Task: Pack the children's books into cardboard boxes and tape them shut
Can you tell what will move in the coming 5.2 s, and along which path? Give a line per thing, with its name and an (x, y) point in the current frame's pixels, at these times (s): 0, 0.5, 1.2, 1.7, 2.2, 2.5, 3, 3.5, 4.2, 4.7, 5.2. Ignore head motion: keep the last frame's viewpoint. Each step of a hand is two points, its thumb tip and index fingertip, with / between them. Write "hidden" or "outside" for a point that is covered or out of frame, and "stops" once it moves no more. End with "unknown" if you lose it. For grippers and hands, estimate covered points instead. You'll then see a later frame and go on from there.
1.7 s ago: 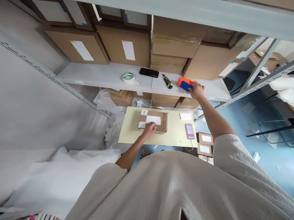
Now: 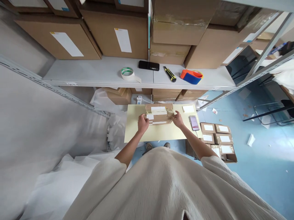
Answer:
white adhesive label: (188, 109) (188, 109) (188, 109) (188, 109) (189, 108) (188, 108) (189, 107) (190, 106) (178, 109) (176, 110) (186, 109)
left hand: (146, 119)/(146, 114) (157, 118)/(158, 110) (165, 112)/(166, 107) (186, 115)/(187, 112) (186, 113)/(184, 109) (186, 113)/(184, 108) (186, 111)/(184, 108) (188, 106)/(187, 107) (176, 108)/(177, 111) (175, 110)/(177, 111) (184, 108)/(184, 108)
right hand: (171, 116)/(175, 110) (160, 118)/(161, 110) (186, 114)/(185, 113) (193, 115)/(192, 112) (192, 110)/(191, 108) (193, 110)/(191, 108) (193, 107)/(192, 108) (190, 106)/(186, 107) (183, 114)/(180, 107) (183, 115)/(180, 107) (188, 107)/(186, 106)

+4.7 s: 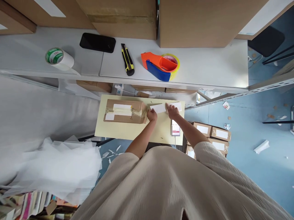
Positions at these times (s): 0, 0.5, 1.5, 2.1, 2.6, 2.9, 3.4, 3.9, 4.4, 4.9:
white adhesive label: (158, 108) (162, 113) (101, 114) (89, 117) (90, 115) (88, 115) (75, 119) (44, 138) (46, 142) (62, 127)
white label backing paper: hidden hidden hidden hidden hidden hidden hidden (76, 117) (58, 128) (71, 128)
left hand: (154, 108)/(156, 111) (159, 112)/(160, 111) (104, 124)/(110, 116) (84, 122)/(91, 118) (85, 121)/(91, 118) (85, 122)/(90, 119) (66, 122)/(68, 124) (34, 145)/(36, 147) (40, 146)/(44, 146) (57, 128)/(60, 129)
right hand: (168, 115)/(167, 104) (170, 109)/(169, 106) (99, 124)/(108, 121) (78, 125)/(87, 122) (79, 124)/(86, 121) (78, 124)/(85, 122) (73, 122)/(84, 120) (77, 114)/(82, 115) (69, 129)/(66, 127) (69, 131)/(69, 130)

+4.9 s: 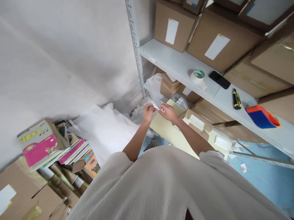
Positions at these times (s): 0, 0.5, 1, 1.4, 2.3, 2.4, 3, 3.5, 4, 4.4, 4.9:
small taped cardboard box with white labels: (197, 125) (197, 125) (197, 125) (197, 125) (196, 124) (196, 124) (194, 124) (194, 126) (217, 141) (259, 201) outside
white adhesive label: (155, 106) (186, 107) (200, 116) (197, 121) (196, 121) (196, 121) (195, 122) (196, 122) (218, 138) (260, 198) outside
left hand: (153, 105)/(153, 105) (180, 107)/(177, 106) (193, 114)/(192, 111) (190, 118)/(191, 111) (191, 121)/(195, 120) (192, 125)/(196, 120) (185, 125)/(187, 116) (179, 120)/(182, 114) (196, 132)/(198, 126) (225, 175)/(232, 169) (236, 213)/(248, 212)
right hand: (159, 111)/(160, 111) (195, 111)/(195, 113) (207, 122)/(207, 126) (204, 127)/(203, 129) (199, 126)/(198, 123) (195, 126)/(195, 121) (199, 133)/(204, 127) (203, 136)/(201, 140) (225, 159)/(221, 155) outside/(260, 218) outside

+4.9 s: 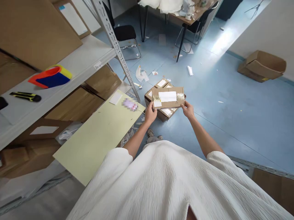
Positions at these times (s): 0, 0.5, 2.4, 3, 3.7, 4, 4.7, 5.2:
small taped cardboard box with white labels: (168, 98) (169, 98) (151, 88) stops
white adhesive label: (168, 97) (168, 97) (151, 88) stops
right hand: (181, 103)/(180, 101) (180, 101)/(180, 100) (156, 83)/(157, 81) unknown

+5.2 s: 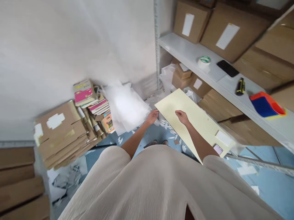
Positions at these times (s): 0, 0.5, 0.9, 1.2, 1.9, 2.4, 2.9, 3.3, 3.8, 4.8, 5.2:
small orange children's book: (108, 123) (108, 123) (108, 123) (108, 123) (111, 122) (98, 122) (119, 109) (152, 109) (174, 116) (179, 113) (179, 108)
left hand: (158, 114)/(159, 111) (133, 121)/(133, 117) (112, 124)/(112, 121) (108, 125)/(109, 124) (108, 125)/(108, 123) (94, 124)/(93, 124) (116, 110)/(115, 109) (148, 110)/(147, 106) (171, 115)/(170, 111) (175, 114)/(177, 113) (178, 111)/(179, 111)
right hand: (176, 113)/(175, 113) (147, 111)/(147, 111) (124, 114)/(123, 114) (115, 119)/(113, 120) (117, 123)/(115, 124) (111, 120)/(110, 120) (124, 109)/(126, 111) (157, 112)/(156, 112) (177, 120)/(177, 119) (180, 118)/(180, 118) (180, 109)/(179, 110)

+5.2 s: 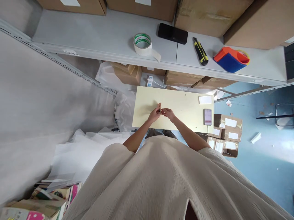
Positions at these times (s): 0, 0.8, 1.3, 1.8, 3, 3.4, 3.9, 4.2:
small orange children's book: (160, 109) (152, 110) (159, 109) (164, 109) (154, 107) (149, 101) (144, 96) (144, 96)
left hand: (161, 112)/(161, 110) (149, 113)/(149, 108) (157, 115)/(156, 109) (164, 113)/(163, 108) (153, 120)/(155, 114) (150, 117)/(149, 107) (147, 110)/(144, 101) (145, 112)/(144, 101)
right hand: (162, 110)/(161, 111) (159, 113)/(159, 112) (163, 112)/(164, 111) (168, 109)/(168, 110) (158, 120)/(155, 114) (154, 117)/(151, 108) (148, 111)/(146, 102) (151, 115)/(149, 104)

